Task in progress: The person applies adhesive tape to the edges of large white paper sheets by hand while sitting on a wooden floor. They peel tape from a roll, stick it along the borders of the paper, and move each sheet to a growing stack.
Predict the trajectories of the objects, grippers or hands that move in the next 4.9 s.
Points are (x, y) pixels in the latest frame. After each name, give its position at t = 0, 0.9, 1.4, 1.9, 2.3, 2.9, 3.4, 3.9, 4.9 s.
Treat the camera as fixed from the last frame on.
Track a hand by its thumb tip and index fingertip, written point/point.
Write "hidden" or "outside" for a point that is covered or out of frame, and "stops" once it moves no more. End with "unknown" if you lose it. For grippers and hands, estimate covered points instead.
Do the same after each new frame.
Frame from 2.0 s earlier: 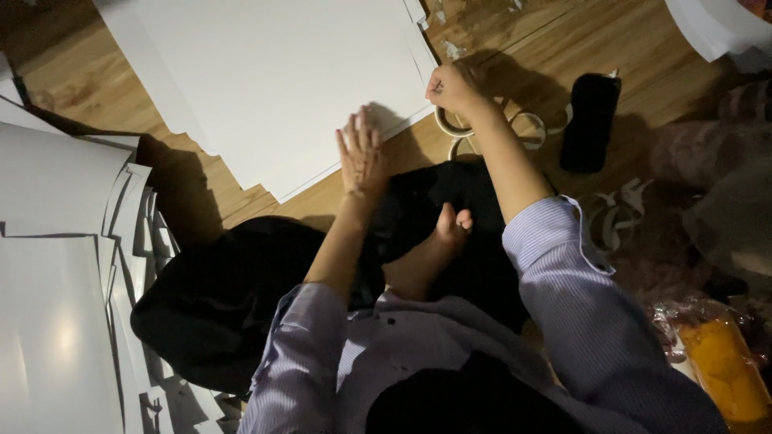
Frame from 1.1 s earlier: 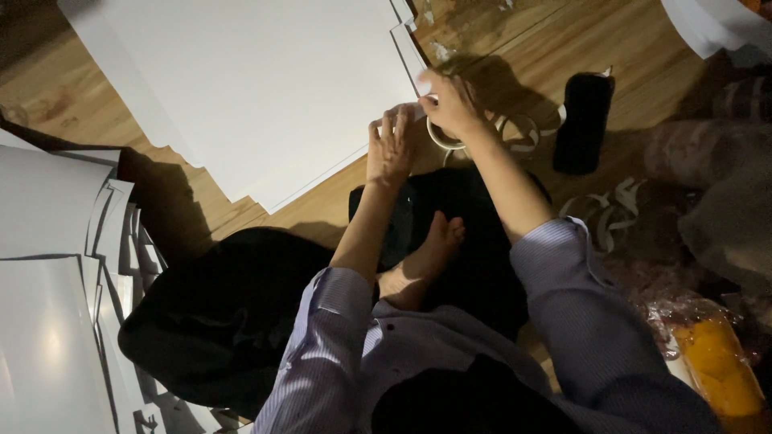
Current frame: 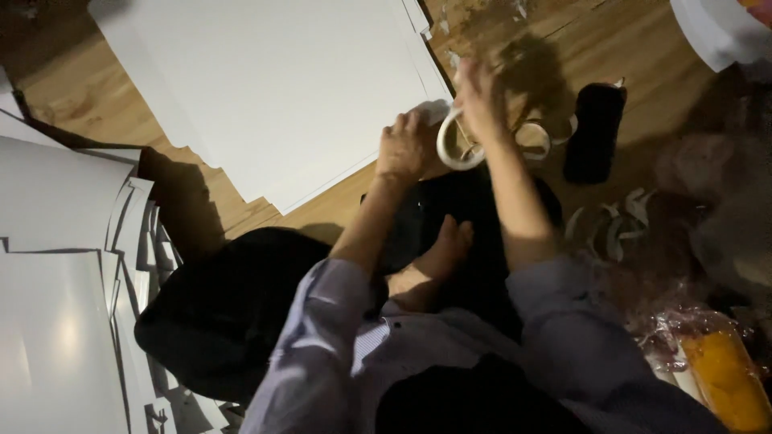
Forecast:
roll of white adhesive tape: (461, 139) (436, 185) (437, 163) (435, 165) (422, 185) (424, 205) (388, 258) (387, 287) hidden
large white paper sheet: (275, 82) (278, 71) (273, 74) (242, 97) (223, 82) (263, 96) stops
left hand: (416, 149)/(425, 115) (227, 194)/(225, 196) (270, 182)/(261, 185) (276, 201)/(242, 206) (201, 181)/(160, 185) (244, 184)/(192, 174) (352, 233)/(346, 229) (342, 264)/(334, 251) (329, 210)/(299, 175)
right hand: (463, 62)/(458, 80) (456, 134)/(450, 145) (455, 137)/(459, 127) (451, 136)/(454, 124) (418, 159)/(421, 144) (412, 166)/(401, 161) (351, 249)/(351, 243) (350, 281)/(350, 275) unknown

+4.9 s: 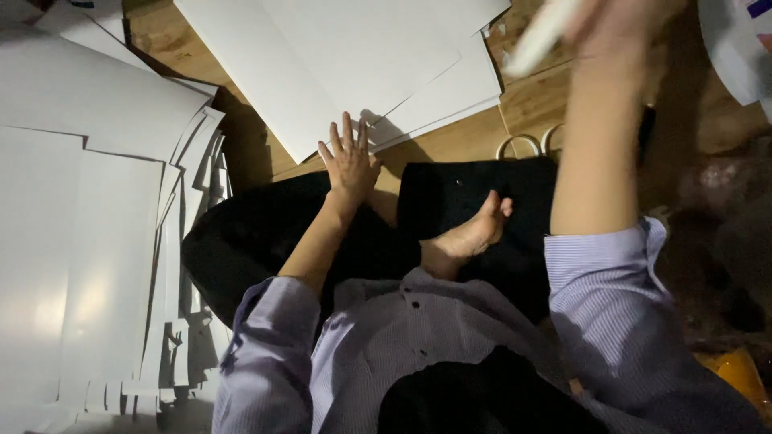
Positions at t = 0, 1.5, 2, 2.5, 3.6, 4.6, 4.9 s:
roll of white adhesive tape: hidden (393, 134) (393, 138) (395, 137) (495, 53) (489, 63) (489, 63)
left hand: (379, 165)/(360, 127) (375, 182)/(354, 134) (374, 181)/(354, 133) (372, 168)/(358, 126) stops

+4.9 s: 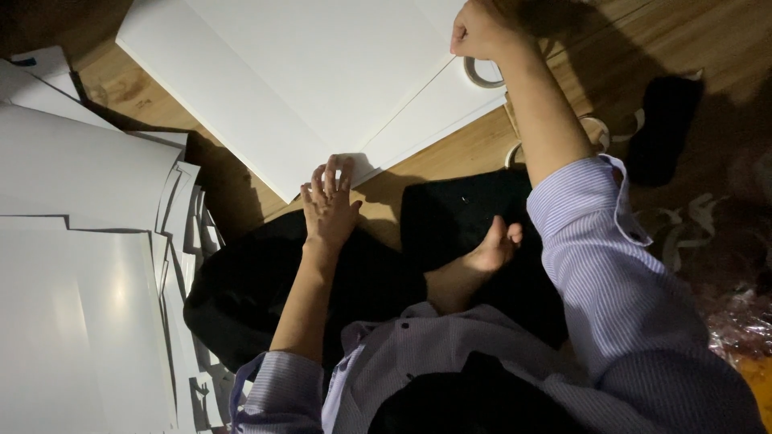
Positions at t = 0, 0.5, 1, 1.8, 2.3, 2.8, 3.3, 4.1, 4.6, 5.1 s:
roll of white adhesive tape: (486, 68) (484, 68) (484, 67) (478, 79) (463, 142) (464, 138) (471, 134) (490, 198) (501, 200) (497, 192)
large white paper sheet: (308, 66) (308, 66) (308, 66) (306, 87) (329, 84) (332, 79) (332, 79) (332, 79) (338, 36) (78, 241)
left hand: (360, 204)/(347, 160) (361, 205)/(348, 160) (360, 205)/(347, 161) (358, 200)/(343, 167) (404, 181)/(387, 132) (395, 169)/(360, 133) (435, 149)/(433, 114) (397, 156)/(365, 134) (230, 145)/(242, 148) outside
right hand: (456, 52)/(456, 53) (458, 51)/(456, 54) (459, 49)/(457, 53) (450, 61)/(456, 57) (436, 114)/(441, 118) (437, 109)/(437, 108) (441, 111)/(441, 109) (474, 128)/(471, 130) (478, 157)/(469, 167) (473, 155)/(466, 159)

